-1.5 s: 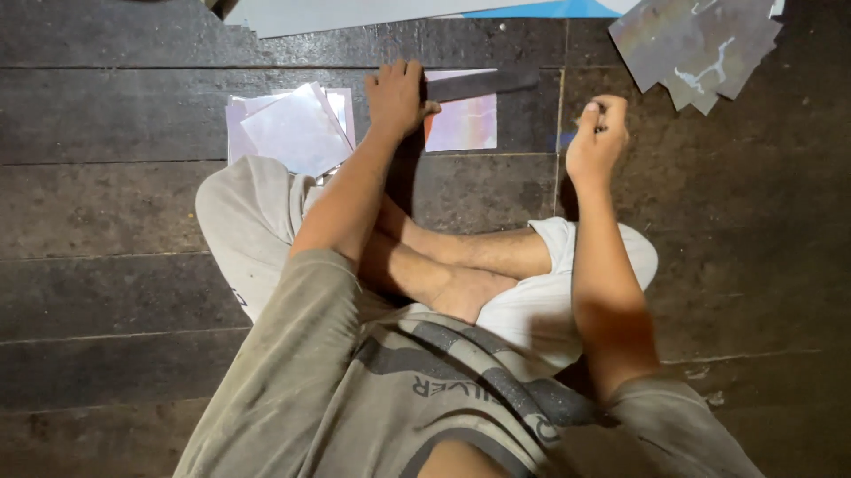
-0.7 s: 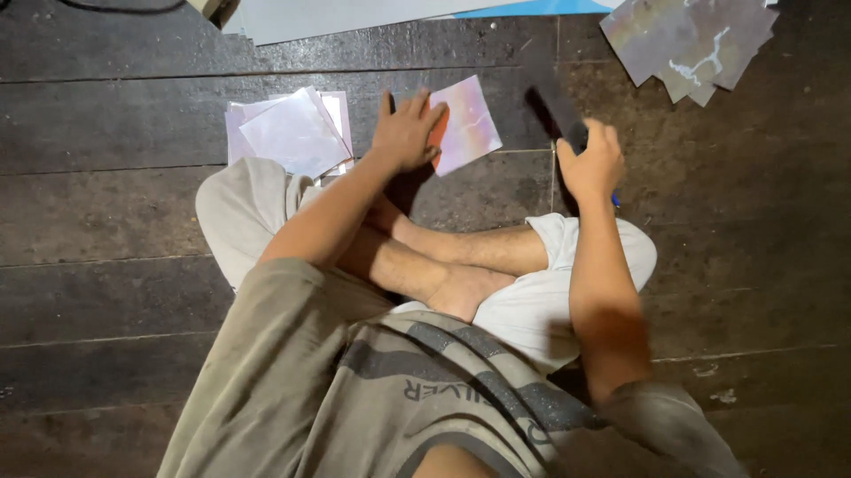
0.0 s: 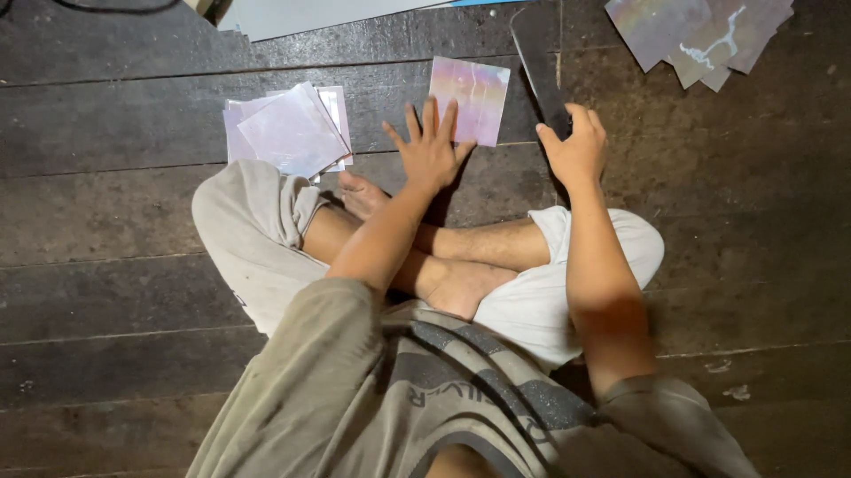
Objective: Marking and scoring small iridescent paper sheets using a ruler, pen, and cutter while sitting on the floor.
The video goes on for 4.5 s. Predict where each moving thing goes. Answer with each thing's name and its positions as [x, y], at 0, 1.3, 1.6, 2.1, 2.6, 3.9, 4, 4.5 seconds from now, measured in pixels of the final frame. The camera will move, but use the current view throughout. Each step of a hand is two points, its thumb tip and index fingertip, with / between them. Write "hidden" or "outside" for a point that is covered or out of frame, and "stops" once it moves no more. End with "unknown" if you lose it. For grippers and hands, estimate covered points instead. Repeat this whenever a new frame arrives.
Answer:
dark metal ruler: [543, 77] [545, 85] [532, 106] [478, 70] [468, 66] [474, 69] [473, 67] [480, 152]
blue pen: hidden hidden [601, 178] [567, 94] [564, 90] [573, 102] [595, 120] [545, 128]
left hand: [473, 139]/[452, 102] [459, 91]/[436, 37] [463, 86]/[431, 42] [456, 82]/[418, 48] [428, 62]/[417, 59] [435, 64]/[417, 32] [454, 93]/[429, 51] [459, 129]/[435, 102]
right hand: [543, 130]/[566, 112] [546, 132]/[567, 110] [539, 135]/[554, 103] [495, 84]/[485, 57] [492, 77]/[485, 45] [578, 100]/[585, 109] [604, 114]/[614, 109] [528, 136]/[537, 108]

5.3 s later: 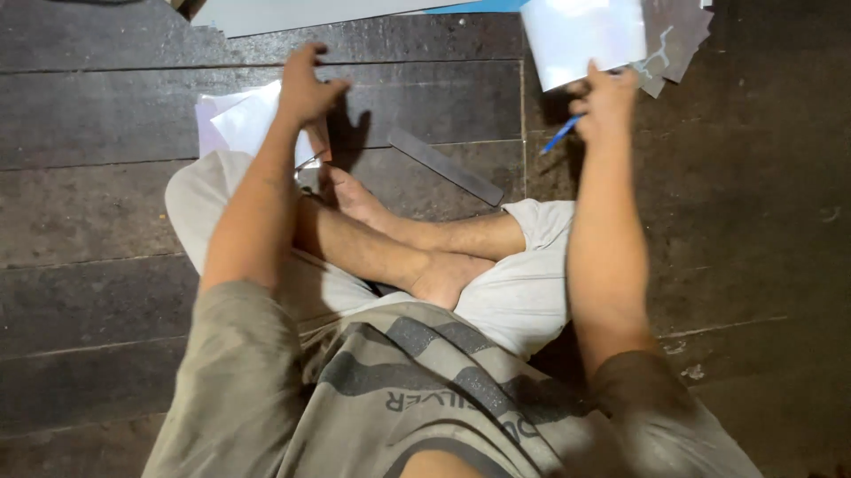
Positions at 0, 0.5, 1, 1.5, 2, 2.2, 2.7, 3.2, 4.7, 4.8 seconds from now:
dark metal ruler: [445, 166] [451, 153] [485, 114] [513, 93] [493, 98] [491, 99] [427, 86] [420, 74] stops
blue pen: [565, 130] [535, 168] [534, 151] [534, 132] [521, 132] [522, 135] [527, 130] [507, 95] [416, 86] [419, 86]
iridescent square sheet with white streak: [585, 33] [627, 21] stops
pink iridescent square sheet: [258, 122] [269, 110] [233, 86] [413, 108] [418, 102] [420, 101] [412, 106] stops
left hand: [345, 85]/[325, 49] [277, 119]/[208, 66] [207, 66]/[191, 53] [404, 99]/[401, 59] [426, 137]/[420, 76] [416, 125]/[405, 58] [412, 110]/[361, 52] [411, 103]/[364, 73] [385, 72]/[364, 58] [384, 71]/[362, 56]
right hand: [594, 61]/[610, 62] [463, 181]/[478, 151] [496, 144]/[512, 128] [508, 132]/[528, 126] [496, 137]/[515, 124] [497, 141]/[515, 127] [459, 114]/[460, 89] [432, 87]/[430, 66] [421, 85]/[436, 90] [425, 86]/[439, 91]

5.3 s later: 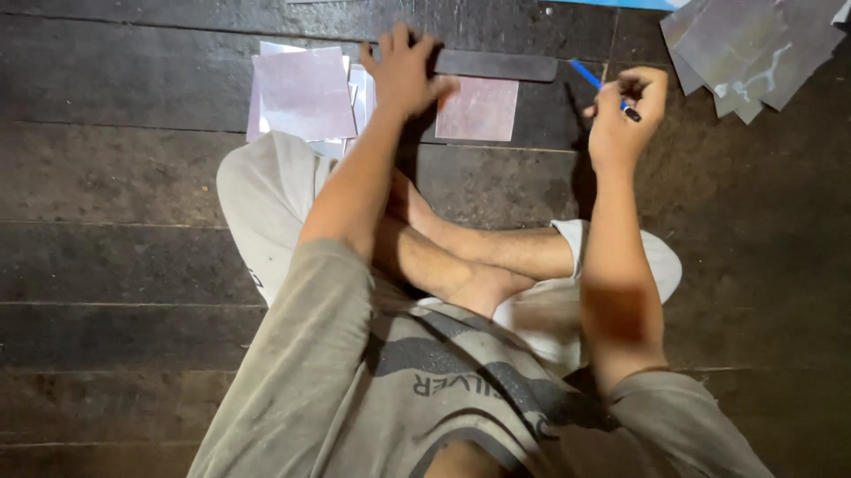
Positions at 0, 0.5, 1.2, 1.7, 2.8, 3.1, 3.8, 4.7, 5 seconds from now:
dark metal ruler: [485, 65] [517, 149] [565, 122] [562, 118] [520, 105] [521, 98] [505, 96] [480, 72] [488, 68]
blue pen: [604, 90] [616, 165] hidden hidden [606, 167] [606, 163] [606, 122] [576, 95] [538, 70]
pink iridescent square sheet: [477, 104] [477, 104] [475, 139] [489, 106] [458, 99] [459, 98] [463, 104] [468, 109] [468, 109]
left hand: [455, 82]/[434, 42] [494, 167]/[489, 139] [463, 175]/[477, 128] [503, 128]/[467, 83] [489, 116]/[435, 61] [485, 118]/[445, 68] [492, 118]/[438, 60] [435, 71]/[426, 57] [438, 66]/[424, 52]
right hand: [612, 89]/[625, 76] [540, 160]/[543, 127] [565, 154]/[589, 133] [560, 149]/[582, 129] [534, 137]/[549, 105] [536, 130]/[550, 102] [530, 113]/[520, 85] [493, 86]/[490, 56] [567, 40]/[544, 58]

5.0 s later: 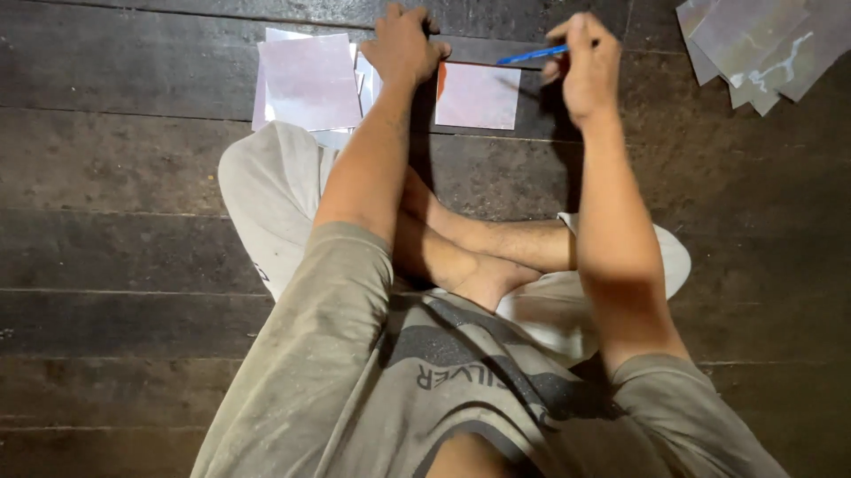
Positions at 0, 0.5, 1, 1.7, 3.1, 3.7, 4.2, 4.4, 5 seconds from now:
dark metal ruler: [495, 50] [492, 53] [491, 53] [495, 56] [579, 106] [573, 103] [516, 85] [507, 77] [494, 57]
blue pen: [545, 52] [478, 68] [480, 68] [622, 106] [623, 154] stops
pink iridescent square sheet: [477, 92] [477, 92] [477, 92] [477, 92] [491, 174] [482, 84] [481, 82] [487, 87] [475, 105]
left hand: [443, 49]/[429, 33] [444, 51]/[424, 39] [442, 52]/[422, 40] [450, 54]/[437, 31] [484, 187]/[491, 139] [480, 98]/[449, 29] [481, 90]/[445, 44] [482, 97]/[438, 40] [474, 81]/[445, 50]
right hand: [577, 20]/[552, 40] [487, 69]/[502, 71] [485, 68]/[502, 70] [598, 88]/[610, 92] [584, 139]/[605, 116] [577, 134]/[598, 107] [537, 118]/[544, 81] [527, 103]/[530, 69] [502, 65]/[508, 37]

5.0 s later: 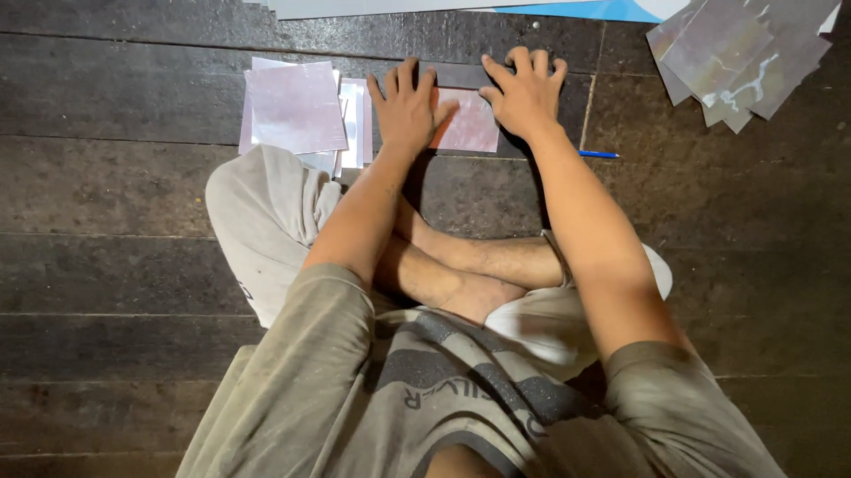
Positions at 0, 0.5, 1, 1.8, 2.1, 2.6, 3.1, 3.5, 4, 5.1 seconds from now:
dark metal ruler: [475, 77] [483, 84] [483, 80] [481, 77] [484, 77] [482, 80] [497, 144] [513, 96] [534, 76] [551, 73]
blue pen: [586, 154] [572, 175] [461, 174] [385, 138] [423, 136] [535, 177] [520, 176] [570, 158] [633, 133] [663, 135]
pink iridescent square sheet: [463, 114] [463, 114] [463, 114] [463, 114] [463, 114] [463, 114] [463, 114] [433, 116] [452, 95] [474, 113]
left hand: [457, 100]/[428, 71] [443, 84]/[422, 67] [441, 81]/[421, 63] [441, 78]/[419, 61] [442, 76]/[423, 60] [446, 93]/[435, 60] [473, 153]/[472, 123] [427, 124]/[426, 87] [439, 130]/[420, 59] [446, 105]/[441, 64]
right hand: [482, 85]/[487, 59] [584, 168]/[580, 142] [493, 123]/[506, 99] [450, 96]/[462, 100] [486, 95]/[496, 102] [568, 130]/[567, 104] [523, 181]/[524, 134] [528, 150]/[544, 126] [535, 131]/[558, 108] [545, 130]/[565, 107]

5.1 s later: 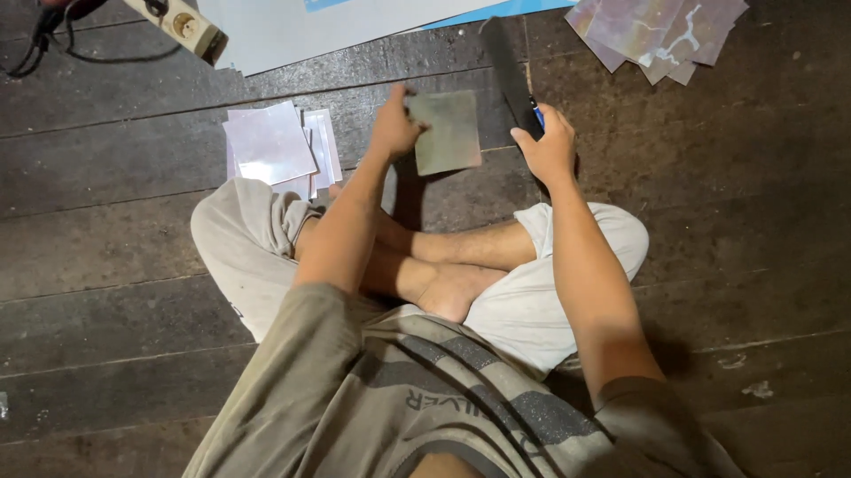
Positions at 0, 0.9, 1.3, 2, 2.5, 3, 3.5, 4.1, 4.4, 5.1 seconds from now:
dark metal ruler: [512, 80] [512, 83] [514, 83] [479, 90] [419, 96] [422, 96] [427, 93] [430, 90] stops
blue pen: [540, 117] [540, 122] [539, 124] [516, 115] [458, 97] [464, 90] [466, 88] [474, 68] [439, 112] [436, 104]
pink iridescent square sheet: [444, 131] [408, 119] [416, 116] [424, 114] [435, 124] stops
left hand: [425, 130]/[412, 94] [400, 161]/[391, 133] [409, 155]/[397, 128] [419, 154]/[380, 111] [427, 160]/[364, 108] [429, 161]/[375, 106] [429, 154]/[381, 105] [390, 98]/[371, 86] stops
right hand: [519, 133]/[533, 108] [516, 133]/[535, 113] [514, 134]/[533, 114] [499, 135]/[515, 105] [456, 114]/[453, 93] [460, 110]/[457, 84] [458, 103]/[458, 77] [459, 58]/[460, 58] [422, 112]/[431, 112] [420, 100]/[428, 105]

